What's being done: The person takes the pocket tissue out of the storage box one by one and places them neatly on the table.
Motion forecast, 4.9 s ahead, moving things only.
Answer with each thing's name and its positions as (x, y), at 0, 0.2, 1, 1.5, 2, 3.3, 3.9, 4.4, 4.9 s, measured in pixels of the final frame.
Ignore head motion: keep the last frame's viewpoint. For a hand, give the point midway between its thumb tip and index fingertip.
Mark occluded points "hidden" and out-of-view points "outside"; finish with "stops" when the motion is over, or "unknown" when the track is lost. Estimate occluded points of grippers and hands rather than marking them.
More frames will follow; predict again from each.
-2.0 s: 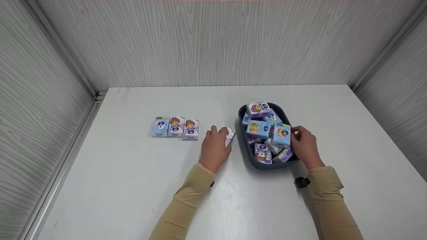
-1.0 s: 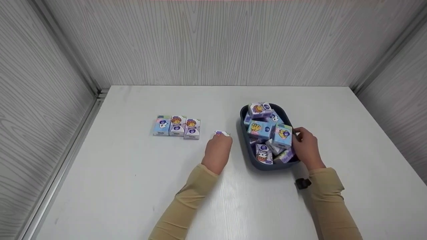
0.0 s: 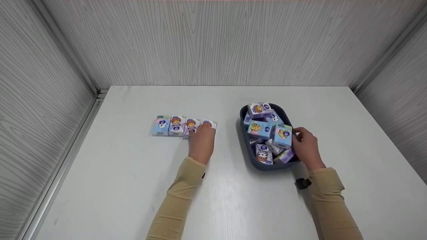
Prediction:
left hand: (208, 131) (208, 131) (205, 130) (213, 128) (235, 124) (266, 133) (266, 137) (261, 134) (260, 130)

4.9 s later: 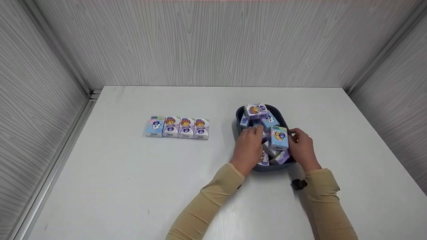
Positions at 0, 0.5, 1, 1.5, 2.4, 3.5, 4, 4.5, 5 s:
light blue tissue pack with yellow cartoon: (254, 130) (248, 122) (233, 125) (227, 131) (222, 140) (216, 129) stops
left hand: (256, 131) (252, 125) (235, 126) (229, 133) (225, 144) (220, 130) (220, 126) (220, 126) (240, 123)

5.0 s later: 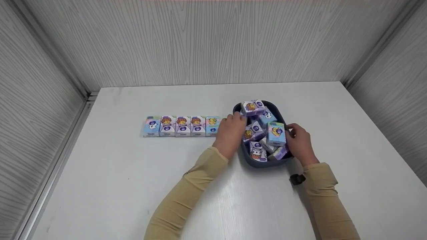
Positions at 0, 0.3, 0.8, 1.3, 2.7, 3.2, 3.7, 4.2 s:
light blue tissue pack with yellow cartoon: (276, 133) (276, 133) (277, 135) (276, 135) (215, 136) (180, 148) (159, 155) (149, 148)
left hand: (237, 119) (264, 128) (277, 135) (277, 141) (217, 140) (184, 151) (161, 155) (148, 147)

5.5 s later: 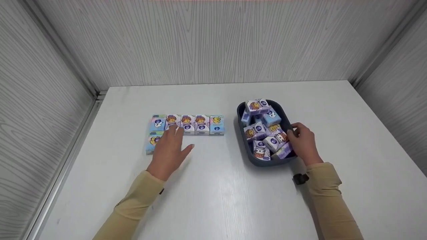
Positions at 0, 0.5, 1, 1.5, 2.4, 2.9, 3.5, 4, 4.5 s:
white and purple tissue pack with cartoon cat: (275, 141) (275, 141) (275, 141) (275, 139) (271, 139) (268, 134) (230, 132) (202, 142) (185, 149)
left hand: (185, 134) (233, 137) (271, 145) (272, 144) (266, 138) (262, 136) (228, 133) (202, 141) (187, 151)

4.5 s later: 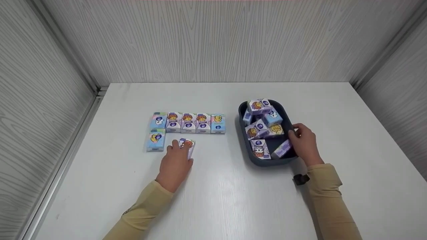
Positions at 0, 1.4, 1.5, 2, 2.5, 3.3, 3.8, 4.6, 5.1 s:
white and purple tissue pack with cartoon cat: (186, 147) (172, 137) stops
white and purple tissue pack with cartoon cat: (260, 149) (260, 149) (260, 149) (260, 149) (260, 149) (266, 151) (268, 151) (270, 145) (270, 143)
left hand: (187, 149) (177, 140) (177, 140) (199, 141) (241, 143) (266, 148) (265, 145) (269, 138) (270, 137)

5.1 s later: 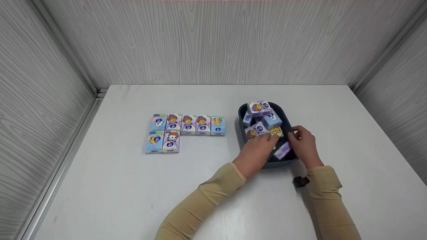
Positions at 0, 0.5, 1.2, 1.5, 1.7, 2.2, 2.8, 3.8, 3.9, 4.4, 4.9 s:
white and purple tissue pack with cartoon cat: (270, 145) (259, 140) (219, 140) (210, 142) (204, 144) (189, 148) (188, 141) (188, 138) (187, 138) (187, 142) (187, 142)
left hand: (270, 139) (260, 136) (222, 136) (211, 140) (204, 144) (195, 154) (191, 147) (193, 143) (198, 144) (228, 147) (260, 148)

